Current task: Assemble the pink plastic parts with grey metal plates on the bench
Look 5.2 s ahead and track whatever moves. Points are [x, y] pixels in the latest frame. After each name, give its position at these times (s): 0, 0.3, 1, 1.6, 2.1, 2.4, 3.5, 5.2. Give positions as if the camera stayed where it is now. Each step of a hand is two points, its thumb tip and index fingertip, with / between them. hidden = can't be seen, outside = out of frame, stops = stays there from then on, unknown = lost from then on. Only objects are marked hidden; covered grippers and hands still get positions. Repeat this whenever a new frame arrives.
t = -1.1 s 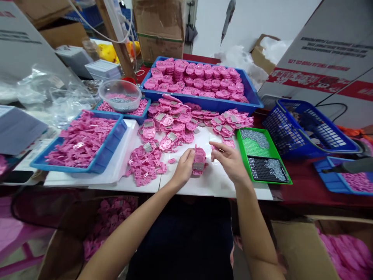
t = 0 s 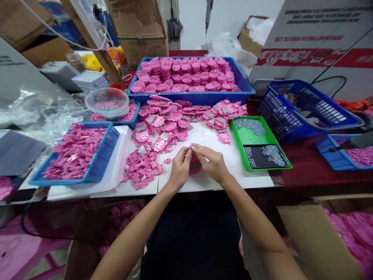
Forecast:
pink plastic shell with grey plate: [195, 163] [199, 155] [199, 161] [203, 168] [233, 116] hidden hidden hidden
pink plastic shell with grey plate: hidden hidden hidden hidden hidden hidden [214, 171] [210, 180]
black perforated screw tray: [266, 156] [266, 156] [266, 156] [266, 156] [266, 156] [266, 156] [266, 156] [274, 150]
left hand: [165, 150]/[168, 152] [170, 155]/[170, 150] [166, 152]/[166, 150] [165, 152]/[164, 149] [144, 172]/[152, 163] [146, 168]/[153, 158] [168, 163]/[188, 159] [179, 162]/[180, 158]
right hand: [170, 154]/[162, 147] [174, 154]/[168, 148] [175, 152]/[169, 149] [173, 151]/[169, 153] [198, 108]/[197, 112] [204, 100]/[209, 98] [229, 140]/[221, 133] [234, 132]/[225, 132]

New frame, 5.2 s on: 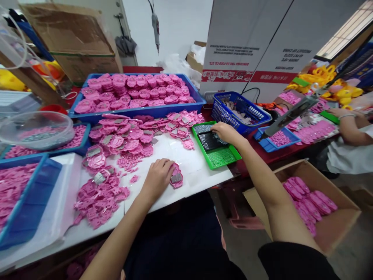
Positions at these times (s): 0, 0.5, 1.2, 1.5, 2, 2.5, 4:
pink plastic shell with grey plate: [175, 177] [172, 174] [162, 174] [157, 180] [148, 172] [150, 173] [145, 168]
black perforated screw tray: [212, 141] [206, 133] [199, 125] stops
left hand: [145, 167]/[147, 164] [144, 165]/[146, 160] [129, 170]/[126, 166] [129, 175]/[131, 171] [116, 169]/[119, 164] [125, 174]/[128, 169] [120, 170]/[121, 170]
right hand: [187, 131]/[181, 132] [183, 125]/[179, 123] [135, 164]/[132, 167] [115, 160]/[112, 161] [112, 154]/[112, 154] [109, 163]/[106, 163] [118, 164]/[119, 169]

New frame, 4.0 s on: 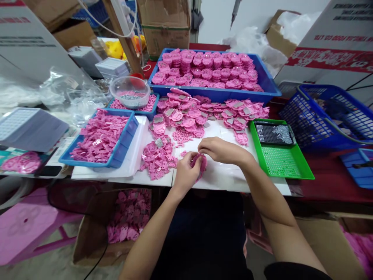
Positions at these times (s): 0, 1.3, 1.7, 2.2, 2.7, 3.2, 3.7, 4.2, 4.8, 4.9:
pink plastic shell with grey plate: [200, 165] [195, 165] [193, 162] [192, 161] [194, 162] [191, 159] [190, 150] [188, 151] stops
left hand: [174, 156]/[174, 157] [166, 152]/[166, 153] [163, 151]/[162, 148] [160, 151]/[160, 148] [161, 150]/[162, 149] [159, 151]/[159, 149] stops
right hand: [174, 151]/[173, 156] [163, 146]/[160, 147] [172, 144]/[170, 145] [173, 148]/[172, 146] [167, 150]/[164, 150] [166, 152]/[160, 150] [165, 150]/[160, 147] [163, 150]/[159, 146] [164, 150]/[160, 149] [164, 149]/[161, 149]

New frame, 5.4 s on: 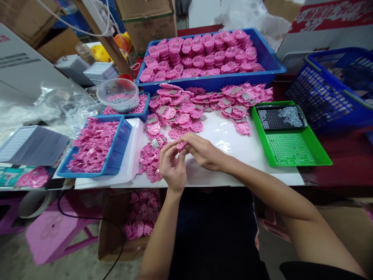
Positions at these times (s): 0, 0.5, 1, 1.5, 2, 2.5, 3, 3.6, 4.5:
pink plastic shell with grey plate: [181, 147] [183, 147] [184, 148] [267, 82] hidden hidden hidden hidden hidden
pink plastic shell with grey plate: hidden hidden hidden hidden hidden hidden [204, 147] [194, 148] [191, 147]
left hand: [156, 149]/[153, 145] [160, 152]/[153, 146] [154, 150]/[151, 145] [175, 157]/[178, 154] [178, 158]/[181, 152] [181, 156]/[179, 145] [158, 151]/[154, 136] [161, 155]/[153, 143] [160, 150]/[157, 148]
right hand: [159, 147]/[150, 145] [161, 149]/[152, 146] [157, 147]/[151, 145] [227, 78]/[229, 76] [228, 78]/[229, 81] [185, 89]/[181, 90] [185, 155]/[173, 155] [157, 148]/[155, 146] [170, 137]/[170, 141]

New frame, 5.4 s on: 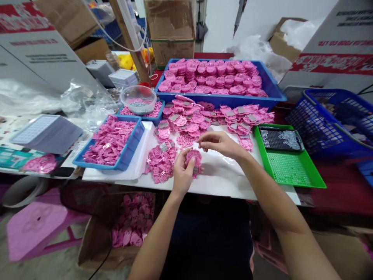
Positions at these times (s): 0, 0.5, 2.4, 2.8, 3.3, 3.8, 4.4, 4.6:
pink plastic shell with grey plate: [194, 163] [196, 165] [201, 169] [199, 162] [195, 160] [192, 163] stops
left hand: [168, 156]/[164, 149] [171, 156]/[169, 154] [174, 166]/[171, 157] [174, 163]/[174, 165] [169, 155]/[167, 151] [167, 154]/[167, 157] [170, 158]/[170, 156] [171, 157]/[171, 157]
right hand: [173, 144]/[170, 142] [169, 151]/[170, 152] [141, 165]/[148, 162] [147, 152]/[152, 154] [179, 154]/[171, 146] [177, 160]/[168, 151] [174, 161]/[164, 155] [175, 161]/[164, 155]

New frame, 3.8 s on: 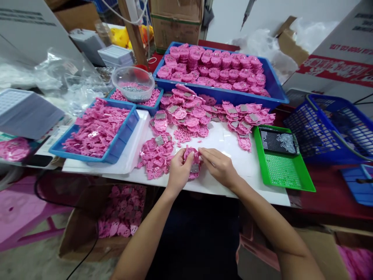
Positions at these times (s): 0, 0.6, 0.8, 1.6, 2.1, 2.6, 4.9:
pink plastic shell with grey plate: [193, 163] [193, 162] [194, 163] [199, 160] [201, 164] [200, 164] hidden
left hand: [167, 151]/[166, 154] [170, 155]/[170, 153] [171, 155]/[170, 154] [170, 157]/[174, 150] [170, 158]/[172, 154] [169, 159]/[170, 154] [179, 164]/[180, 159]
right hand: [177, 158]/[169, 149] [174, 159]/[164, 152] [174, 159]/[164, 152] [178, 159]/[173, 151] [177, 158]/[176, 155] [177, 161]/[173, 156] unknown

